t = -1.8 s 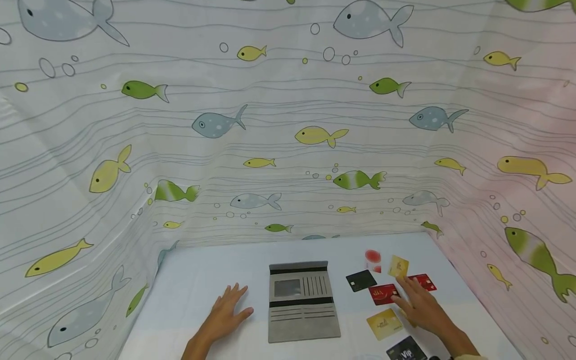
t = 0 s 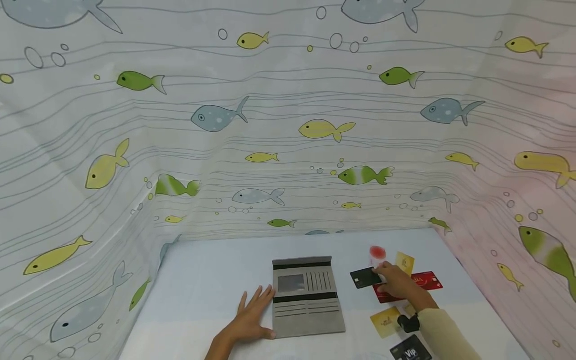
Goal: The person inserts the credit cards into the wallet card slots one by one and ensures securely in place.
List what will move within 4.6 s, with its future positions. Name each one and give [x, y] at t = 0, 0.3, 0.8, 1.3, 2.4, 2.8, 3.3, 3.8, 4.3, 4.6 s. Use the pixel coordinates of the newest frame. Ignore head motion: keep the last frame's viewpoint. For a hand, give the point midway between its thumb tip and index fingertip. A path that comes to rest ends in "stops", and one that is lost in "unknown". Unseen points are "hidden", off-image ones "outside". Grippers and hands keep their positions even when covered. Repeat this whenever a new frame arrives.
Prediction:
plain black credit card: [365, 277] [365, 277] [364, 277] [364, 276] [367, 272] [355, 266] [327, 271] [313, 275] [301, 280] [298, 285]
right hand: [371, 284] [368, 281] [366, 279] [365, 278] [373, 269] [363, 265] [335, 270] [319, 274] [307, 278] [304, 282]

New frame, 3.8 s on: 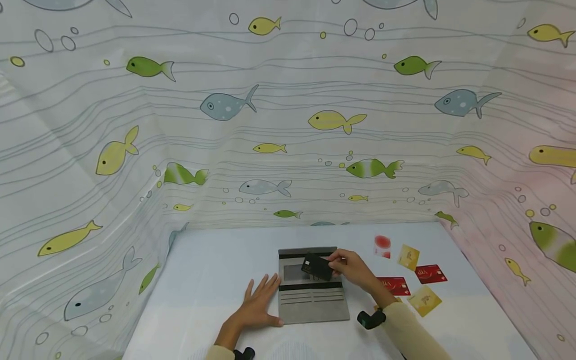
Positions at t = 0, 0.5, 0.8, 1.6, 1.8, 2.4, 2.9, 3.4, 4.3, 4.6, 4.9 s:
plain black credit card: [318, 266] [306, 270] [303, 275] [299, 277] [298, 277] [298, 280] [297, 282] [298, 283] stops
right hand: [324, 264] [312, 268] [308, 272] [305, 276] [304, 277] [303, 278] [302, 279] stops

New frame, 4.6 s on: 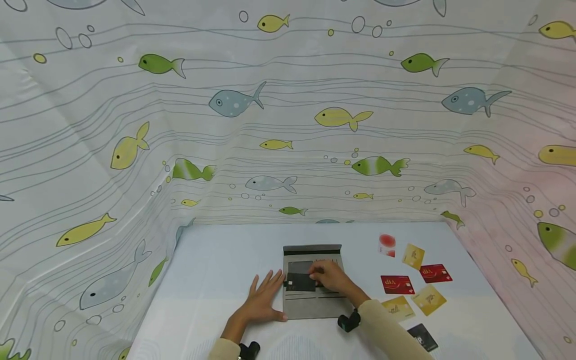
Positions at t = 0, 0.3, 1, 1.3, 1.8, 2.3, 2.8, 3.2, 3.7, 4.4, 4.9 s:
right hand: [304, 278] [304, 278] [303, 282] [303, 284] [303, 287] [303, 289] [302, 290] [302, 290] [302, 290] [303, 288] [319, 281]

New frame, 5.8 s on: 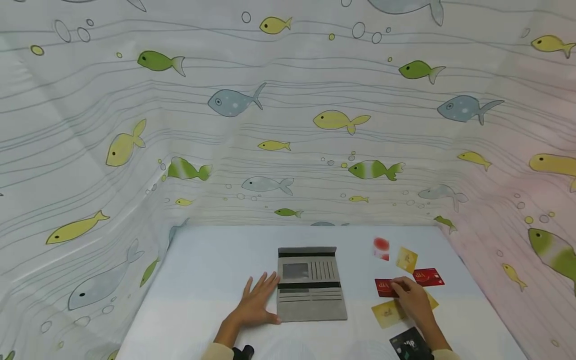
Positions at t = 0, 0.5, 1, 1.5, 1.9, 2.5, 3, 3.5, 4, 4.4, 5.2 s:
red VIP credit card: [391, 288] [391, 287] [391, 287] [391, 288] [391, 287] [391, 287] [391, 286] [392, 286] [382, 277] [360, 277] [343, 277]
right hand: [386, 284] [395, 284] [390, 288] [391, 289] [391, 289] [391, 290] [391, 285] [399, 281] [391, 274] [368, 271] [351, 272]

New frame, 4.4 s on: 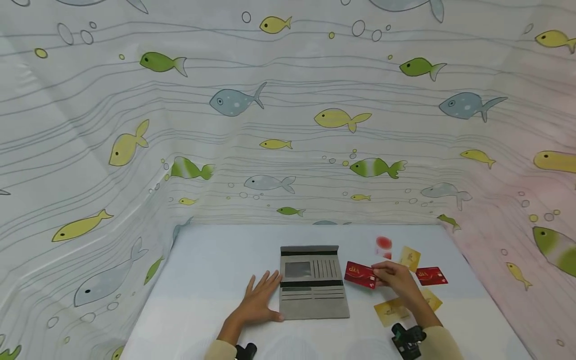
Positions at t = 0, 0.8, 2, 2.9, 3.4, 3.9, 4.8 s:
red VIP credit card: [361, 275] [344, 275] [317, 276] [301, 279] [299, 280] [298, 283] [298, 286]
right hand: [370, 270] [353, 271] [324, 273] [310, 278] [307, 281] [304, 281] [302, 283]

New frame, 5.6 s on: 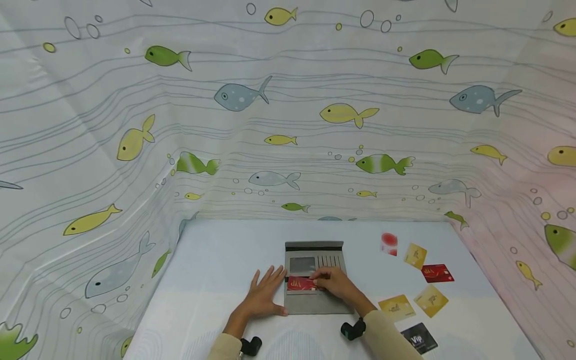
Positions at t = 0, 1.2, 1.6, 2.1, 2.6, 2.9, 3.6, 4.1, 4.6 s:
right hand: [307, 283] [305, 289] [305, 289] [305, 290] [305, 290] [306, 290] [305, 290] [319, 283] [364, 276]

